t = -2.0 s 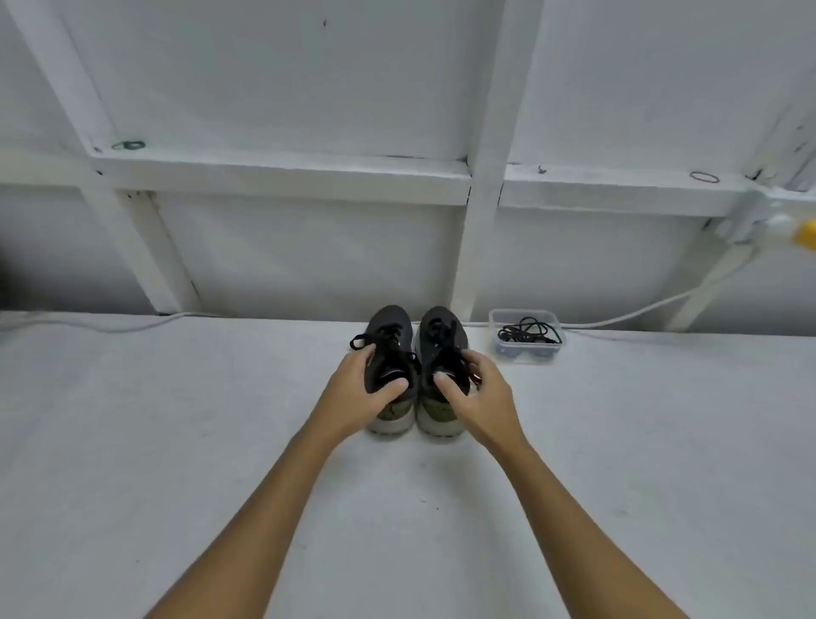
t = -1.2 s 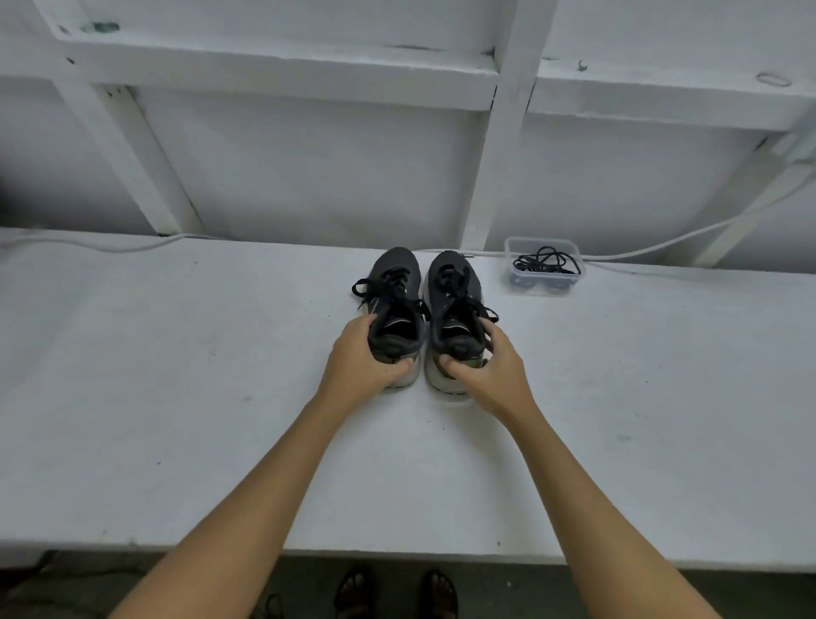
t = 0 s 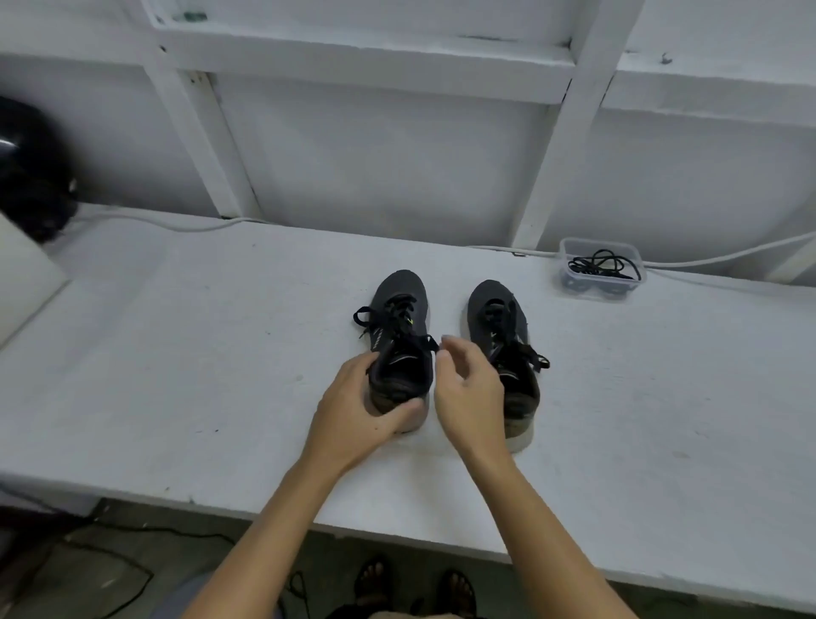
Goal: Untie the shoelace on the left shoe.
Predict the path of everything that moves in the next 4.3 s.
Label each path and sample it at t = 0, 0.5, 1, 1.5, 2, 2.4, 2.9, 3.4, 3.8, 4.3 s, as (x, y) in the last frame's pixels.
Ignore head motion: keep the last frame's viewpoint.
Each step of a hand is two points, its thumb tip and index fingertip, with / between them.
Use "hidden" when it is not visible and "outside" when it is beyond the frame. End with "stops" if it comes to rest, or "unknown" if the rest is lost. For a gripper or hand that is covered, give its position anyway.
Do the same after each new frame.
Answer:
black shoelace: (395, 325) (395, 327) (402, 323) (395, 327) (382, 327) (395, 324) (387, 314) (394, 314) stops
left hand: (419, 401)/(396, 355) (378, 332)/(383, 319) (394, 323)/(403, 313) (377, 323)/(386, 318) (273, 295)/(272, 296) (395, 320)/(405, 318) (340, 275)/(338, 273) (399, 345)/(391, 320) (396, 333)/(381, 318) (383, 316)/(380, 320)
right hand: (441, 352)/(437, 337) (425, 357)/(427, 350) (416, 339)/(416, 323) (418, 343)/(417, 327) (423, 343)/(415, 333) (423, 343)/(411, 342) (420, 343)/(414, 336) (415, 352)/(418, 331) (412, 335)/(428, 328) (440, 314)/(432, 322)

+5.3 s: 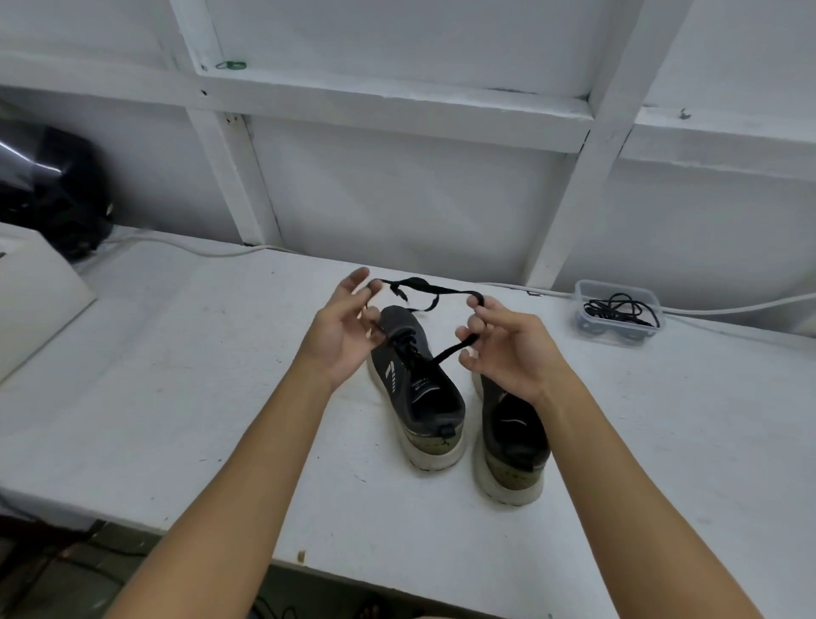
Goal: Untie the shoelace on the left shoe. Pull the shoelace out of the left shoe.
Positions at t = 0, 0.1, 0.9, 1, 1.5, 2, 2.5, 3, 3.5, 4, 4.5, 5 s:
dark gray sneaker: (416, 385) (418, 387) (418, 387) (418, 387) (418, 385) (404, 368) (398, 363) (399, 363) stops
black shoelace: (418, 291) (416, 285) (416, 358) (416, 358) (410, 350) (400, 335) (396, 330) stops
left hand: (370, 291)/(368, 272) (352, 286)/(343, 265) (348, 337)/(348, 315) (364, 347)/(368, 327) (424, 380)/(413, 380) (389, 352)/(383, 372) (399, 352)/(402, 351) (399, 347)/(400, 349) (393, 347)/(396, 352) (357, 316)/(363, 323) (355, 320)/(363, 330) (395, 343)/(396, 360)
right hand: (473, 311)/(468, 305) (495, 301)/(496, 294) (500, 321)/(506, 320) (496, 318)/(502, 297) (446, 377)/(449, 367) (429, 359)/(421, 357) (389, 397)/(409, 352) (391, 391)/(414, 355) (388, 392)/(410, 354) (389, 386)/(413, 353) stops

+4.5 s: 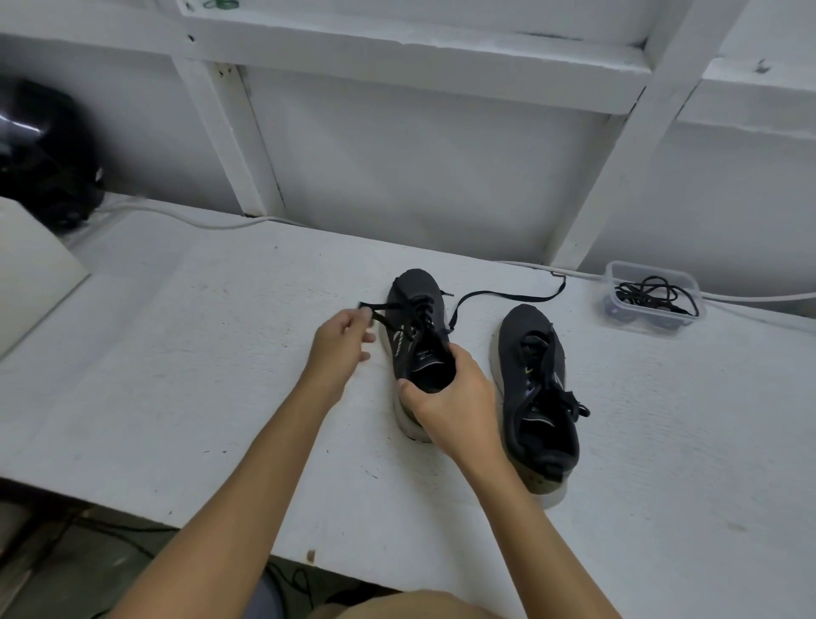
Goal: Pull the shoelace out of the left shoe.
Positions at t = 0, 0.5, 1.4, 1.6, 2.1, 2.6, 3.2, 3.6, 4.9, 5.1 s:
left hand: (366, 305)/(375, 316) (410, 332)/(411, 349) (407, 331)/(411, 338) (358, 304)/(367, 313) (382, 316)/(386, 322) (389, 320)/(394, 322) (405, 335)/(412, 331) stops
right hand: (400, 378)/(432, 344) (402, 379)/(429, 348) (403, 378)/(429, 345) (401, 377)/(430, 345) (400, 373)/(429, 339) (422, 344)/(420, 341) (419, 338)/(416, 348) stops

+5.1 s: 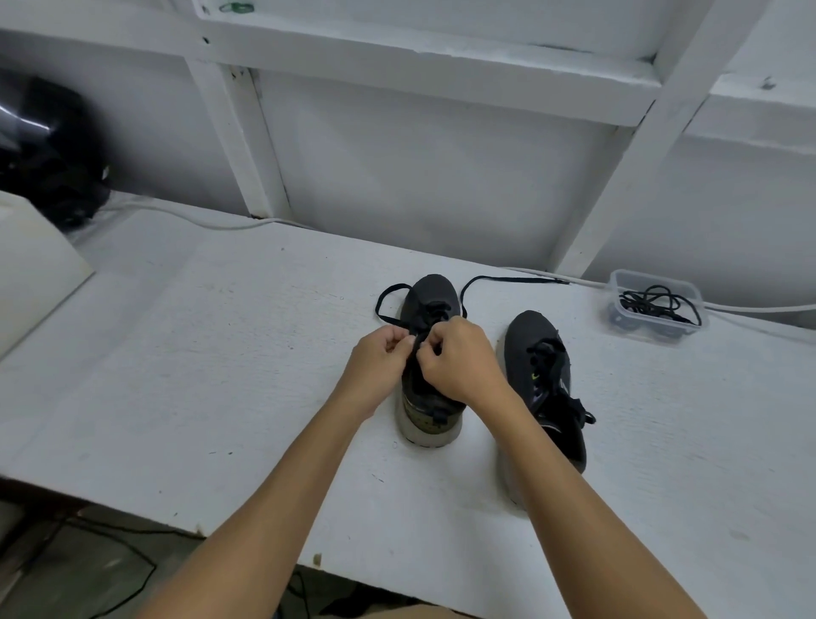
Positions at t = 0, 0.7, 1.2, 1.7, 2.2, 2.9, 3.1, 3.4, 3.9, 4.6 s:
left hand: (410, 337)/(418, 338) (418, 337)/(423, 335) (410, 334)/(414, 333) (410, 341)/(413, 341) (409, 346)/(416, 344) (401, 339)/(414, 335) (386, 341)/(381, 307) (412, 341)/(414, 342) (455, 381)/(436, 356) (454, 379)/(435, 355)
right hand: (425, 342)/(434, 359) (434, 346)/(435, 358) (428, 339)/(427, 352) (431, 344)/(430, 358) (431, 343)/(434, 363) (434, 342)/(428, 348) (468, 346)/(462, 356) (446, 350)/(439, 352) (460, 326)/(454, 335) (450, 337)/(447, 349)

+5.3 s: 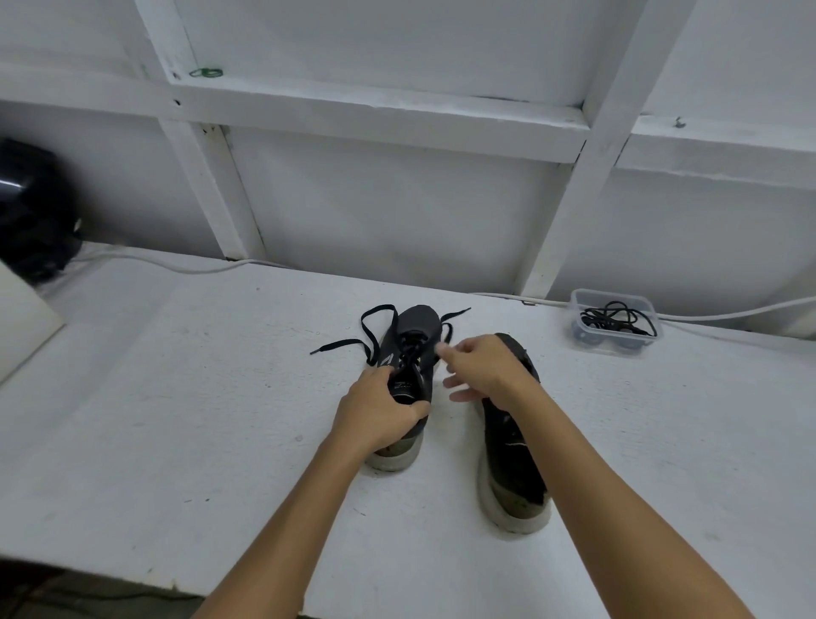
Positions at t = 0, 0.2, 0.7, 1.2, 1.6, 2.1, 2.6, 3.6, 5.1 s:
left hand: (431, 402)/(409, 377) (430, 397)/(409, 378) (427, 398)/(409, 381) (428, 396)/(406, 378) (427, 396)/(405, 379) (411, 381)/(409, 358) (414, 379)/(414, 372) (412, 373)/(414, 381) (387, 361)/(391, 370)
right hand: (439, 342)/(443, 360) (424, 359)/(424, 372) (426, 354)/(423, 367) (436, 344)/(434, 358) (431, 350)/(432, 365) (431, 367)/(428, 376) (433, 380)/(441, 375) (426, 369)/(424, 373) (432, 366)/(427, 376)

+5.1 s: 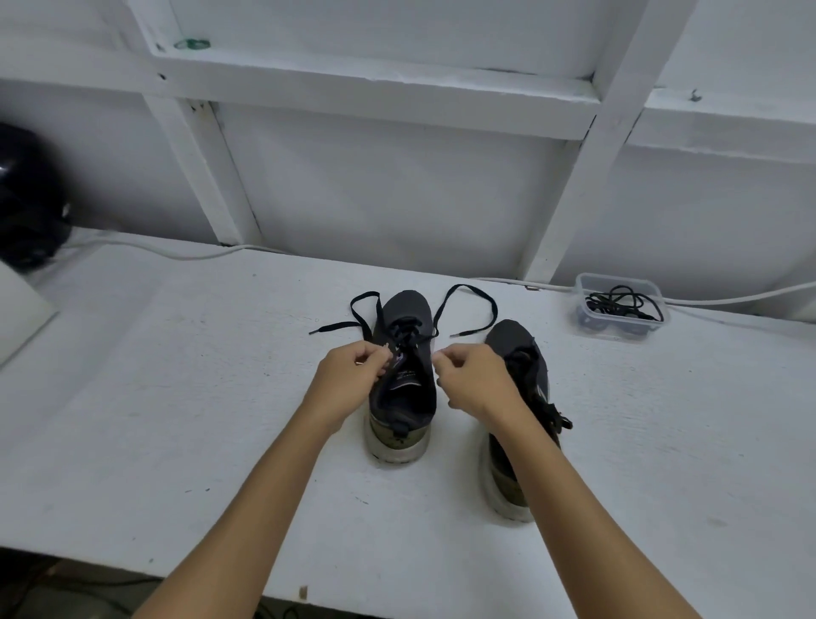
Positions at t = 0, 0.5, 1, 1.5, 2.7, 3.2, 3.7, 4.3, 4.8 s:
black shoelace: (405, 333) (405, 333) (401, 331) (402, 330) (398, 329) (400, 330) (396, 329) (395, 331) (377, 329)
left hand: (388, 349)/(392, 358) (407, 357)/(408, 354) (394, 337)/(397, 342) (393, 339)/(389, 332) (399, 348)/(398, 347) (398, 349)/(401, 350) (394, 344)/(382, 327) (400, 350)/(399, 349) (344, 323)/(347, 329)
right hand: (434, 353)/(428, 363) (429, 359)/(428, 359) (399, 394)/(424, 366) (395, 390)/(422, 371) (397, 384)/(419, 361) stops

